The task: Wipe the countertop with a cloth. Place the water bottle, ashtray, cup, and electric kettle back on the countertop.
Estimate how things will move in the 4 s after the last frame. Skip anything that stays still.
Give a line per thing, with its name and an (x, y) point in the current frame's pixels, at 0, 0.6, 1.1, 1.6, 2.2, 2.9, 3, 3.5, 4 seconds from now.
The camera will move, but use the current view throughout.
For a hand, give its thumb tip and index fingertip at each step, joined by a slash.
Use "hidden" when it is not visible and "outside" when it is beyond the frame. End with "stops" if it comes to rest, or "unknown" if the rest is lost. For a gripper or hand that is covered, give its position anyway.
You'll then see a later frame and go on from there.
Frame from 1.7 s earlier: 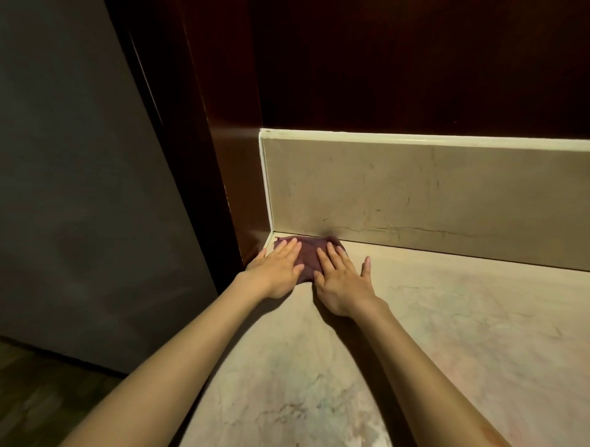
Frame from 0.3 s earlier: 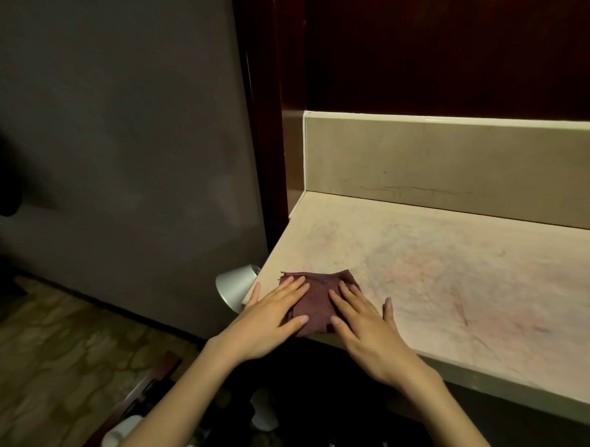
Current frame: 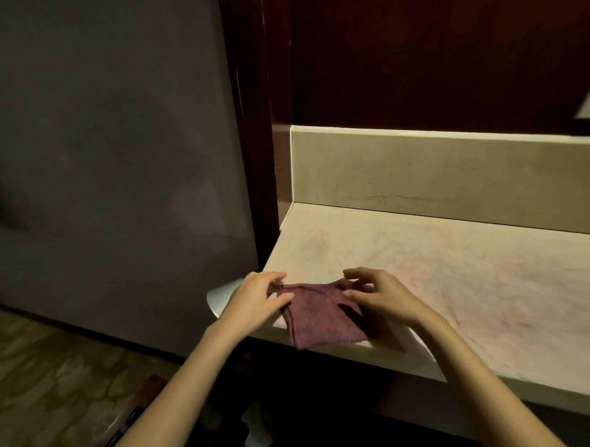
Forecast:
purple cloth: (323, 315) (325, 266) (330, 308) (331, 308) (296, 345) outside outside outside outside
left hand: (292, 292)/(288, 271) (304, 241)/(305, 238) (310, 293)/(309, 294) (318, 302)/(315, 287) (277, 324)/(284, 320) outside outside outside outside
right hand: (343, 294)/(342, 272) (345, 251)/(347, 247) (349, 296)/(351, 300) (347, 310)/(355, 306) (325, 338)/(323, 346) outside outside outside outside

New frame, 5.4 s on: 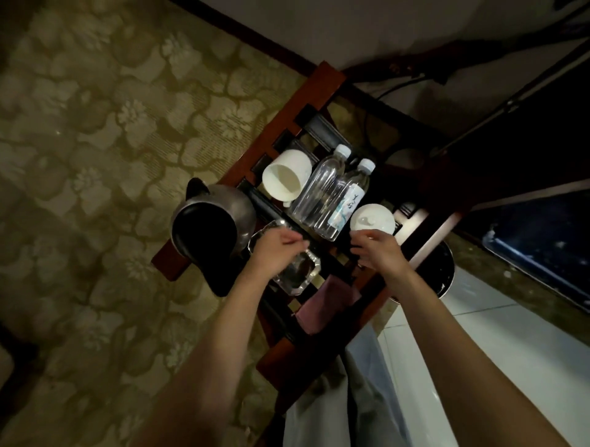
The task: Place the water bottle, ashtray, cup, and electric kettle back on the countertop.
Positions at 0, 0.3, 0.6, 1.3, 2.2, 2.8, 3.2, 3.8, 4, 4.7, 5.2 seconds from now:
clear water bottle: (319, 187) (327, 177) (328, 174) (323, 178) (344, 130) hidden hidden hidden hidden hidden hidden
clear water bottle: (343, 202) (343, 202) (347, 196) (347, 191) (393, 148) hidden hidden hidden hidden hidden hidden
left hand: (307, 242)/(304, 239) (322, 205)/(307, 199) (321, 204)/(311, 207) (324, 210)/(308, 209) (336, 184)/(336, 174) unknown
right hand: (349, 230)/(350, 235) (337, 219)/(340, 234) (332, 214)/(336, 225) (320, 212)/(336, 220) (362, 204)/(373, 190) unknown

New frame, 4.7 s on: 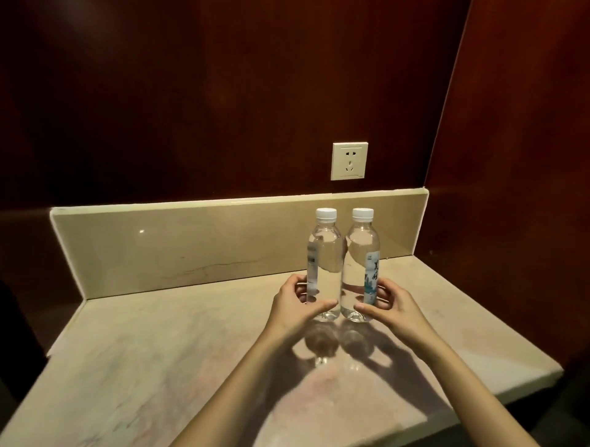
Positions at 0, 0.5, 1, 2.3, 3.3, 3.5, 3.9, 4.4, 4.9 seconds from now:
clear water bottle: (324, 265) (353, 271) (353, 275) stops
clear water bottle: (360, 266) (384, 271) (386, 277) (384, 289) stops
left hand: (339, 305)/(317, 284) (362, 302)/(342, 286) (362, 306)/(342, 286) outside unknown
right hand: (356, 311)/(359, 284) (376, 310)/(383, 285) (372, 313)/(385, 286) outside unknown

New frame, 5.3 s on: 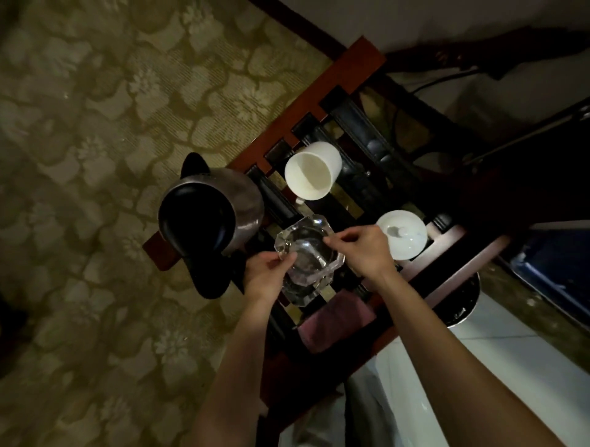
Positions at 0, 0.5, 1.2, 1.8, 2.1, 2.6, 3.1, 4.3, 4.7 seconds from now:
square glass ashtray: (310, 249) (382, 262) hidden hidden hidden hidden hidden hidden hidden
left hand: (294, 253)/(287, 260) (365, 253)/(361, 248) unknown
right hand: (324, 236)/(329, 239) (434, 266)/(435, 286) unknown

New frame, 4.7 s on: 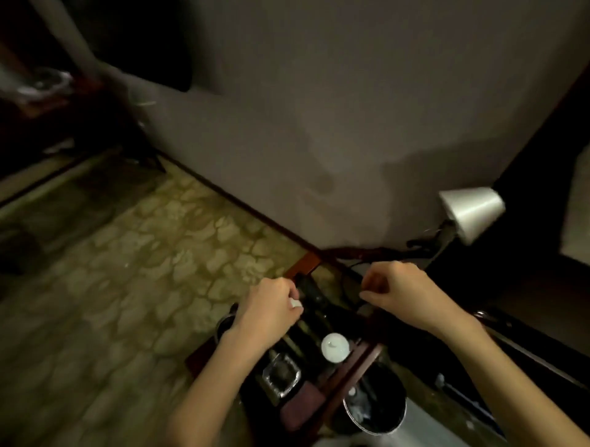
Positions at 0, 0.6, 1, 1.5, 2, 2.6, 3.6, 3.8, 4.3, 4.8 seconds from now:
square glass ashtray: (281, 375) (281, 375) (278, 370) (281, 373) (288, 374) (312, 309) outside outside outside outside
left hand: (303, 306)/(300, 299) (258, 389)/(254, 385) (271, 388)/(261, 390) (274, 382)/(269, 384) (276, 376)/(273, 376) (297, 304)/(295, 304) outside outside outside outside
right hand: (356, 296)/(362, 290) (278, 356)/(284, 352) (289, 364)/(294, 361) (288, 363)/(295, 366) (299, 370)/(308, 375) (333, 302)/(339, 328) outside outside outside outside

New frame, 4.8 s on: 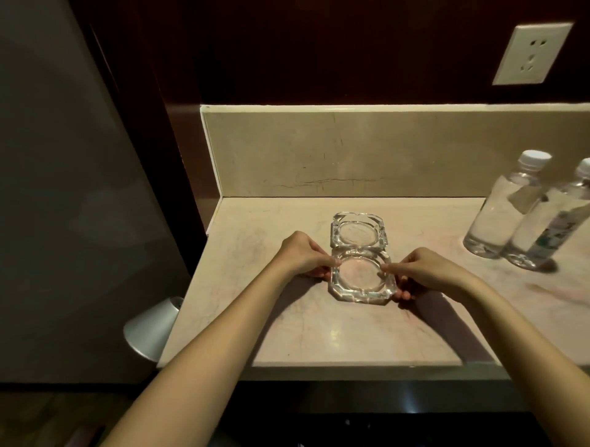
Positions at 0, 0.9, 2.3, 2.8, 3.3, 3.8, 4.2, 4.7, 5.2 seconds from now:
square glass ashtray: (361, 275) (392, 254) stops
white mug: outside outside outside outside outside outside outside outside (201, 291)
white mug lid with knob: outside outside outside outside outside outside outside (57, 401) (269, 317)
left hand: (342, 265)/(331, 268) (80, 431)/(78, 420) outside outside outside outside outside outside (165, 265)/(160, 287)
right hand: (380, 268)/(394, 291) (158, 395)/(178, 401) outside outside outside outside outside (25, 399)/(40, 385) (260, 306)/(266, 298)

